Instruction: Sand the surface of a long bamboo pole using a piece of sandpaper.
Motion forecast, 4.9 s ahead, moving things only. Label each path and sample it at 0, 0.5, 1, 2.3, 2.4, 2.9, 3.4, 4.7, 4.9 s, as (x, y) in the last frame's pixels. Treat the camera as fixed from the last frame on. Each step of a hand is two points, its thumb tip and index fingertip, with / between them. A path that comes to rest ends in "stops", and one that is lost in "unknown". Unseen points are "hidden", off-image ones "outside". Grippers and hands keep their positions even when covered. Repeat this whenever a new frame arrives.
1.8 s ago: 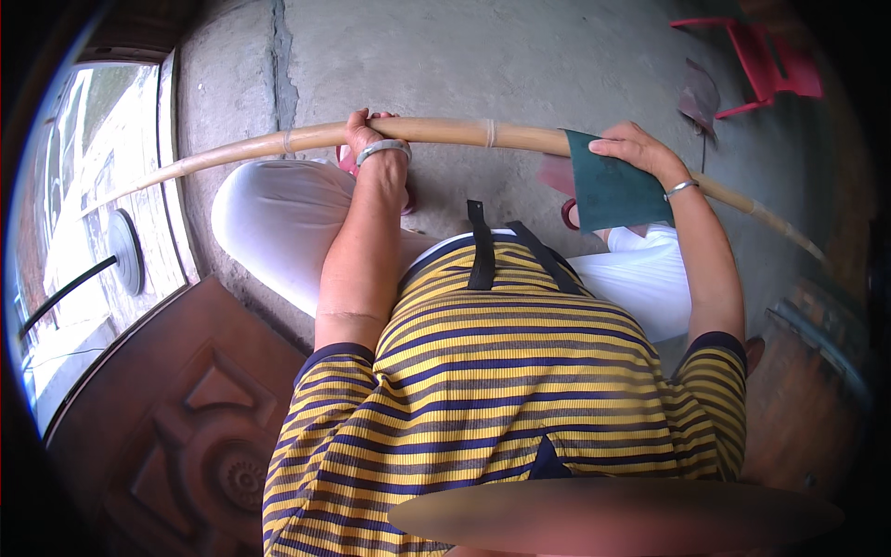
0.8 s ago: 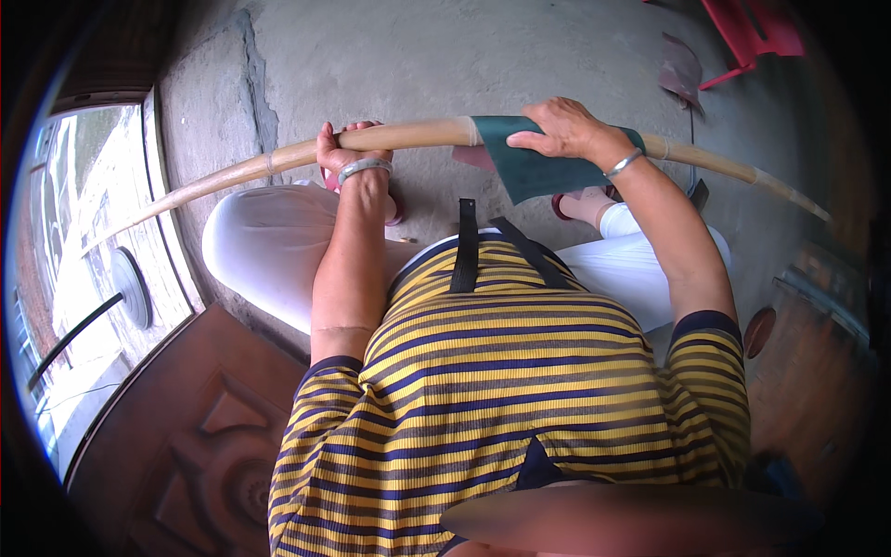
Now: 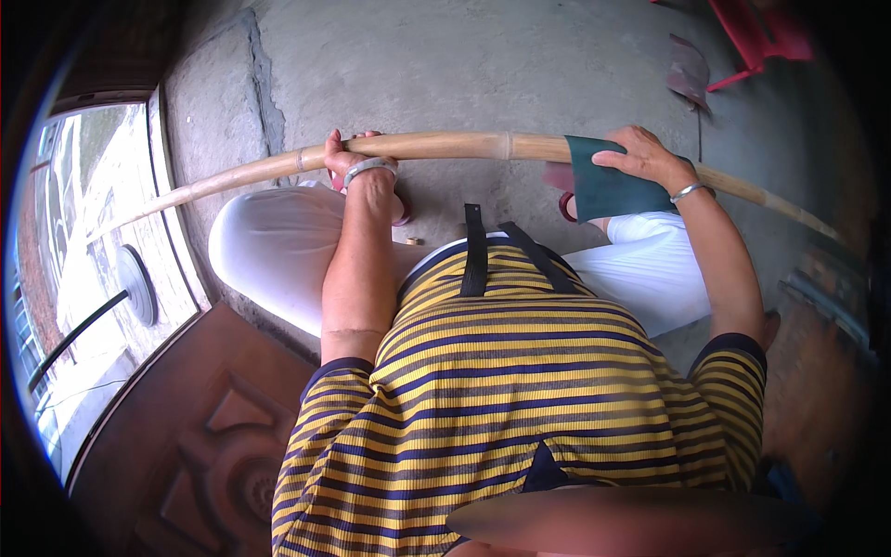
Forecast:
long bamboo pole: (490, 145) (495, 146) (468, 143) (487, 143) (487, 143) (486, 145) (472, 144) (465, 148) (463, 142)
green-backed sandpaper sheet: (620, 177) (587, 178) (553, 171) (656, 182) (649, 185) (578, 177) (557, 178) (577, 176) (581, 173)
right hand: (591, 158)/(608, 154) (562, 155)/(585, 147) (530, 151)/(556, 142) (635, 160)/(647, 152) (623, 157)/(637, 151) (556, 149)/(583, 149) (536, 150)/(566, 148) (547, 173)/(567, 155) (546, 174)/(564, 153)

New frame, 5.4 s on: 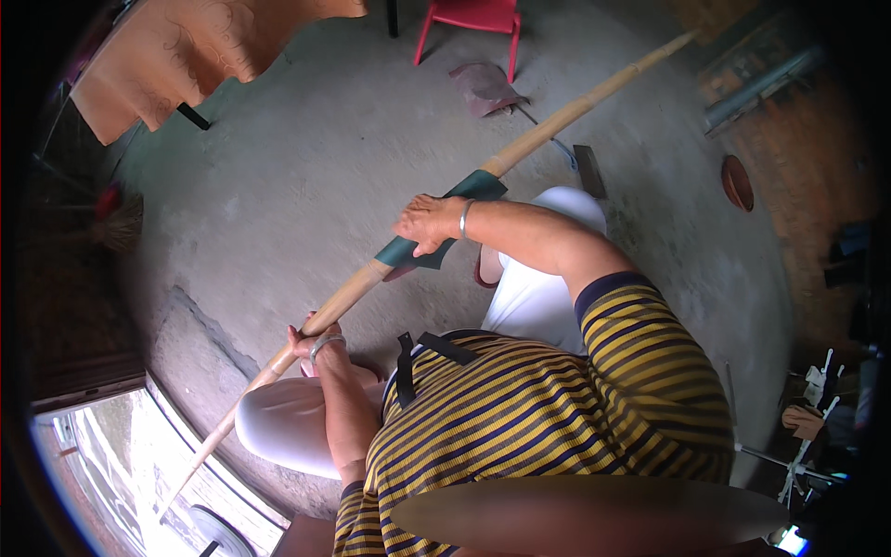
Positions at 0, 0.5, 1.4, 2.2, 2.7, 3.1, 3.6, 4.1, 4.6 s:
long bamboo pole: (370, 274) (355, 265) (338, 285) (384, 268) (375, 282) (370, 282) (337, 323) (338, 327) (341, 314)
green-backed sandpaper sheet: (439, 226) (444, 207) (443, 209) (443, 208) (420, 231) (415, 227) (382, 272) (380, 280) (387, 264)
left hand: (288, 326)/(298, 323) (292, 304)/(297, 303) (301, 299)/(309, 296) (302, 331)/(311, 331) (296, 340)/(304, 341) (300, 340)/(304, 343) (302, 340)/(308, 345) (310, 334)/(314, 336) (302, 329)/(308, 332)
right hand: (421, 253)/(418, 229) (431, 220)/(422, 199) (434, 211)/(424, 196) (435, 214)/(427, 209) (415, 247)/(406, 237) (415, 245)/(401, 236) (381, 285)/(370, 278) (379, 286)/(370, 282) (386, 271)/(375, 266)

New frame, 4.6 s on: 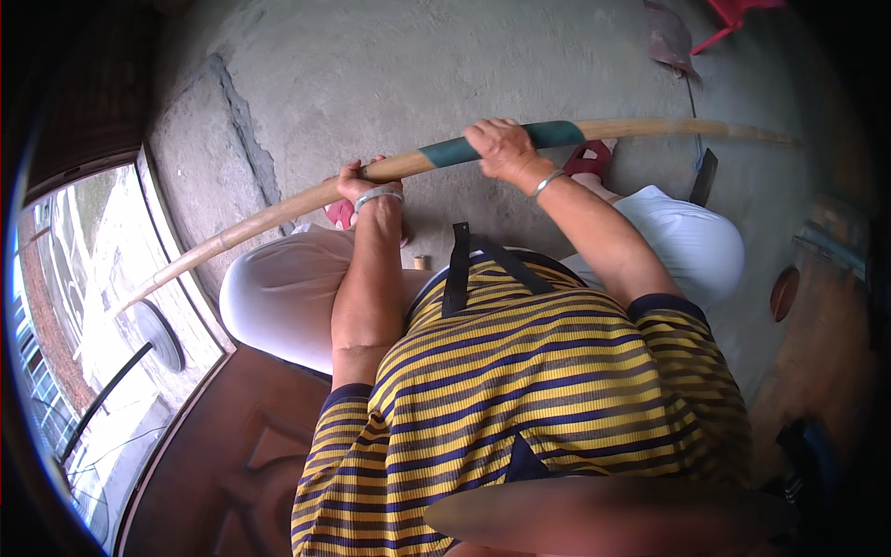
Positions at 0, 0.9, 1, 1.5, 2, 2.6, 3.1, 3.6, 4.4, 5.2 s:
long bamboo pole: (412, 163) (402, 164) (438, 155) (444, 150) (437, 151) (440, 151) (444, 149) (440, 149) (402, 157) (444, 139)
green-backed sandpaper sheet: (501, 142) (488, 146) (547, 137) (552, 136) (572, 131) (535, 139) (540, 139) (534, 137) (493, 138) (586, 120)
right hand: (494, 148)/(486, 136) (488, 151)/(481, 136) (528, 144)/(523, 129) (540, 141)/(536, 127) (559, 136)/(555, 123) (533, 142)/(530, 127) (536, 144)/(532, 128) (532, 146)/(528, 129) (500, 142)/(494, 127) (571, 127)/(566, 110)

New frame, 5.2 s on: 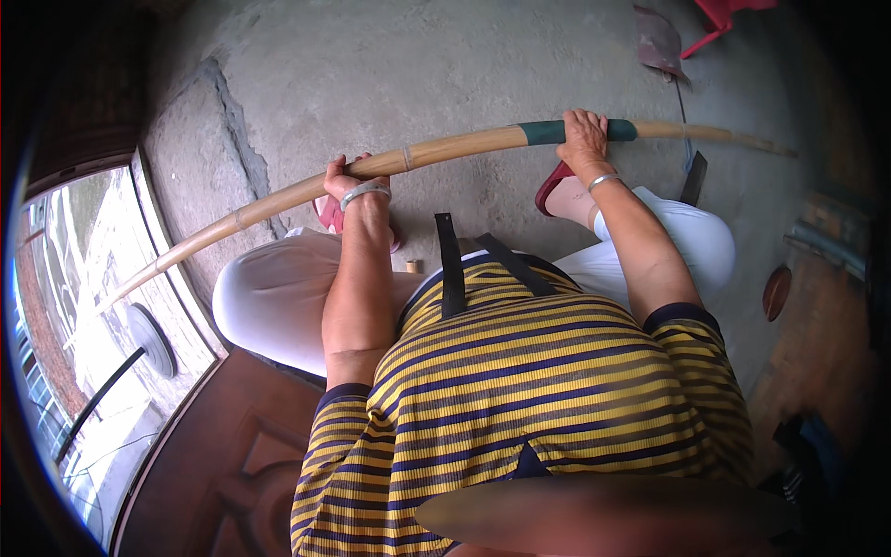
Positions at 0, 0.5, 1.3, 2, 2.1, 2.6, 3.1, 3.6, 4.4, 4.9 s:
long bamboo pole: (439, 149) (444, 146) (415, 157) (412, 150) (413, 154) (413, 152) (418, 144) (422, 128) (409, 119) (280, 141)
green-backed sandpaper sheet: (578, 131) (592, 130) (505, 142) (545, 141) (542, 144) (542, 140) (538, 129) (537, 115) (518, 109) (509, 92)
left hand: (342, 157)/(344, 162) (339, 155)/(342, 160) (342, 158)/(346, 163) (359, 145)/(362, 149) (358, 148)/(363, 152) (370, 147)/(379, 149) (379, 138)/(387, 141) (384, 122)/(390, 125) (387, 122)/(391, 133) (299, 126)/(305, 126)
right hand: (562, 137)/(558, 121) (572, 139)/(572, 117) (503, 145)/(492, 133) (546, 145)/(546, 126) (547, 146)/(545, 127) (546, 137)/(544, 123) (536, 125)/(536, 114) (535, 111)/(532, 101) (515, 114)/(506, 80) (509, 108)/(494, 79)

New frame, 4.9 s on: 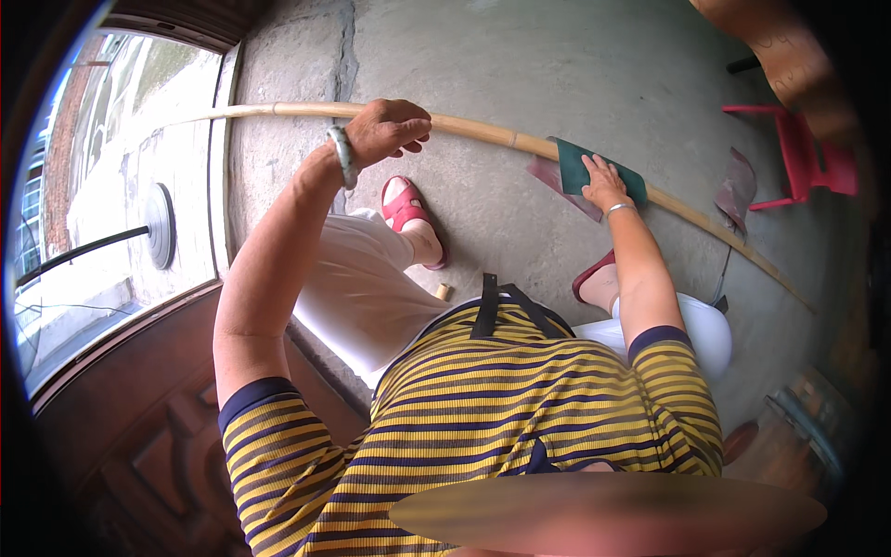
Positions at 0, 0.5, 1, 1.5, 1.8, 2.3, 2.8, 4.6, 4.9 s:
green-backed sandpaper sheet: (599, 175) (595, 148) stops
left hand: (436, 119)/(432, 119) (418, 106)/(413, 93) (353, 125)/(361, 115) (311, 279)/(318, 277) (342, 296)/(348, 296) (390, 313)/(394, 316) (329, 313)/(331, 316) (399, 117)/(405, 106) (443, 140)/(444, 149)
right hand: (592, 188)/(590, 157) (644, 168)/(632, 157) (704, 201)/(697, 204) (643, 136)/(636, 138) (606, 128)/(600, 131) (622, 166)/(619, 169) (567, 158)/(566, 161) (632, 192)/(626, 193) (626, 142)/(634, 129)

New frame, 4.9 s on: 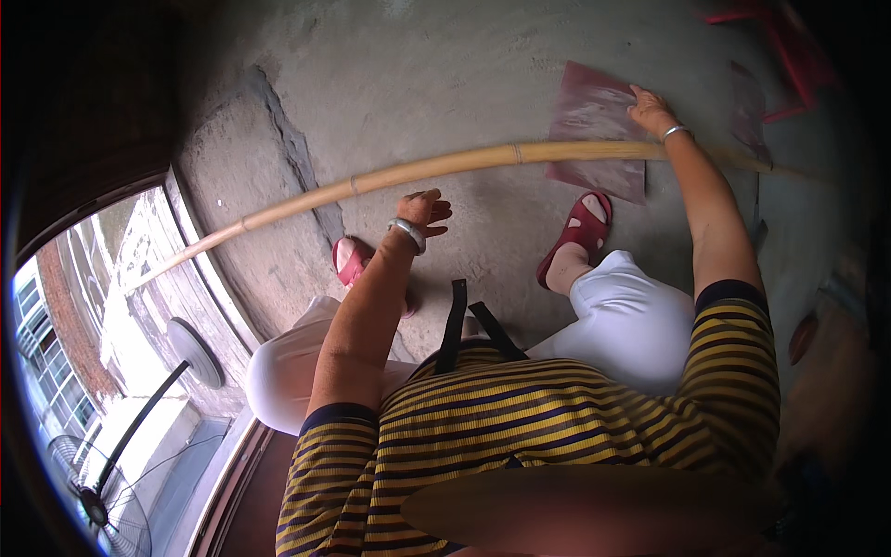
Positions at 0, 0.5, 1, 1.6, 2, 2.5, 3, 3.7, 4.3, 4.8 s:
long bamboo pole: (459, 162) (464, 163) (426, 187) (393, 223) (294, 261) (282, 318) (300, 305) (363, 280) (368, 288) (344, 296)
green-backed sandpaper sheet: (600, 128) (587, 150) (558, 179) (551, 253) (437, 306) (367, 331) (408, 314) (490, 304) (579, 311) (534, 306)
left hand: (439, 187)/(443, 190) (401, 166)/(414, 173) (368, 176)/(378, 180) (322, 199)/(338, 202) (217, 245)/(231, 243) (201, 289)/(218, 293) (203, 290)/(214, 288) (195, 294)/(207, 287) (198, 289)/(208, 283) (203, 284)/(215, 278)
right hand: (631, 106)/(632, 84) (611, 113)/(612, 110) (579, 171)/(573, 169) (573, 203)/(539, 159) (454, 221)/(456, 193) (387, 258)/(381, 240) (420, 238)/(414, 234) (503, 218)/(499, 220) (598, 214)/(606, 218) (562, 210)/(564, 216)

